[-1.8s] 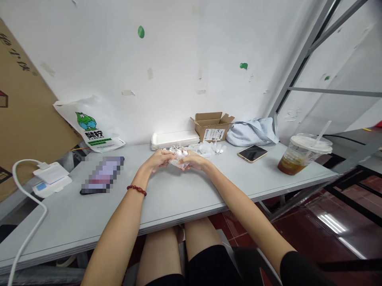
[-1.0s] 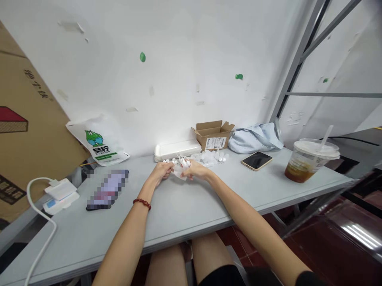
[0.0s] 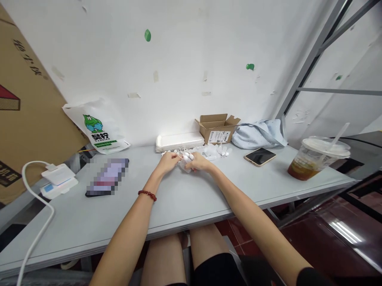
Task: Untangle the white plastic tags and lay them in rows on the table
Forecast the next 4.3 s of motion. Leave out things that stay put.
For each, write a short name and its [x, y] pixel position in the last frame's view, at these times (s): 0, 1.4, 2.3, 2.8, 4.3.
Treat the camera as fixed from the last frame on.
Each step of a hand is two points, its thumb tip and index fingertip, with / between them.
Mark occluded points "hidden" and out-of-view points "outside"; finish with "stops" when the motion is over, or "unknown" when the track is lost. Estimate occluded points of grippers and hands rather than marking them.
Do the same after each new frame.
bunch of white plastic tags: [186, 157] [185, 158] [168, 157] [178, 156] hidden
left hand: [184, 156]/[178, 163] [186, 164]/[185, 161] [172, 146]/[174, 150] [188, 157]/[186, 156] [186, 155]/[180, 162]
right hand: [187, 168]/[188, 165] [189, 168]/[189, 164] [187, 163]/[189, 158] stops

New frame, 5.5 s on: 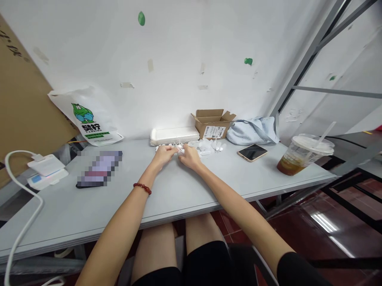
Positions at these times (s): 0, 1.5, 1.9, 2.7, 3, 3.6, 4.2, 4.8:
bunch of white plastic tags: [173, 149] [164, 149] [173, 149] [170, 148] [169, 150] hidden hidden hidden
left hand: [181, 149]/[176, 154] [169, 141]/[169, 142] [179, 149]/[178, 148] [176, 148]/[174, 151] [175, 150]/[174, 153] stops

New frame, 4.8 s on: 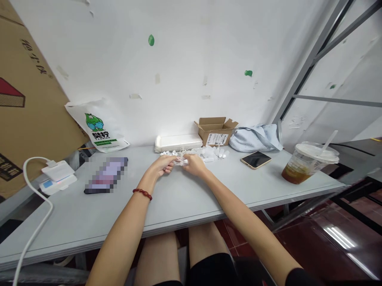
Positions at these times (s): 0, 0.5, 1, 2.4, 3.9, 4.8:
left hand: [182, 157]/[177, 161] [183, 157]/[178, 161] [182, 155]/[177, 161] [179, 154]/[176, 162] [189, 161]/[187, 159] [183, 158]/[177, 162]

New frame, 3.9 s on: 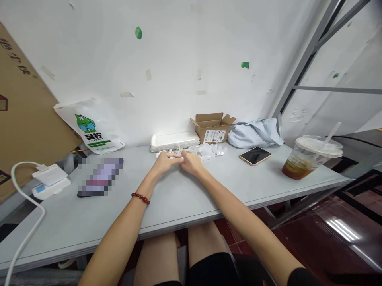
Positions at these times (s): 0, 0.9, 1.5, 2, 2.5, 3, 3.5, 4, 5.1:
small clear plastic bag: [181, 158] [181, 157] [180, 158] [180, 157] [180, 158] [181, 157] [180, 157] [185, 151] [186, 151]
bunch of white plastic tags: hidden hidden hidden hidden hidden hidden hidden [150, 157] [158, 158]
left hand: [184, 160]/[183, 159] [179, 157]/[172, 162] [177, 157]/[173, 162] [179, 155]/[174, 163] [179, 156]/[174, 163] [180, 158]/[174, 164] [179, 156]/[175, 163] [150, 149]/[150, 150] [146, 147]/[147, 145]
right hand: [182, 161]/[182, 158] [184, 161]/[184, 156] [183, 162]/[183, 156] [183, 161]/[183, 156] [184, 162]/[183, 156] [184, 162]/[183, 156] [184, 161]/[183, 156] [187, 155]/[188, 152] [186, 155]/[187, 153]

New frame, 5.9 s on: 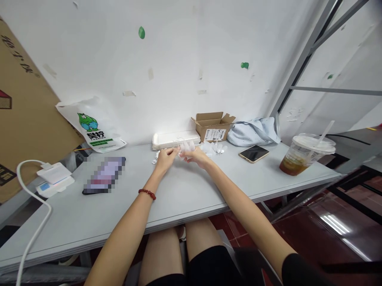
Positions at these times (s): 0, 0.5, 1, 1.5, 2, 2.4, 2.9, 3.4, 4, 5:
left hand: [181, 148]/[178, 156] [180, 145]/[181, 149] [176, 143]/[177, 149] [171, 144]/[169, 148] [182, 150]/[181, 150] [181, 150]/[178, 155] [173, 147]/[172, 146] [172, 146]/[171, 147] [177, 150]/[176, 151] [166, 144]/[160, 152]
right hand: [180, 155]/[182, 153] [179, 159]/[176, 154] [181, 158]/[180, 154] [180, 158]/[181, 156] [180, 161]/[183, 161] [181, 161]/[182, 161] [180, 159]/[182, 157] [185, 156]/[186, 153] stops

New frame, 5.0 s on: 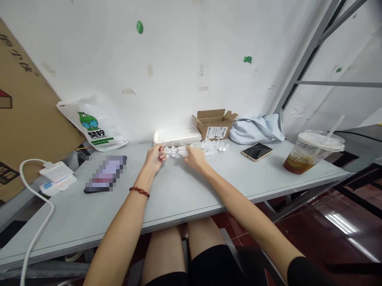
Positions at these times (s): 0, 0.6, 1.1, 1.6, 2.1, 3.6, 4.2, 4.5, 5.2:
small clear plastic bag: [184, 151] [178, 153] [181, 152] [203, 138] [210, 137] [208, 146] stops
small cluster of white plastic tags: [222, 149] [222, 149] [222, 149] [222, 149] [222, 149] [222, 149] [222, 149] [224, 145] [225, 141]
left hand: [166, 143]/[160, 150] [173, 148]/[169, 153] [153, 147]/[149, 150] [183, 148]/[180, 143] [197, 154]/[197, 150] [199, 161]/[194, 151] [198, 161]/[195, 154] stops
right hand: [188, 157]/[186, 152] [184, 158]/[183, 156] [185, 157]/[184, 156] [204, 143]/[205, 140] [206, 139]/[208, 139] [227, 149]/[221, 141] [225, 151]/[223, 146] [226, 149]/[225, 148] [223, 144]/[225, 144]

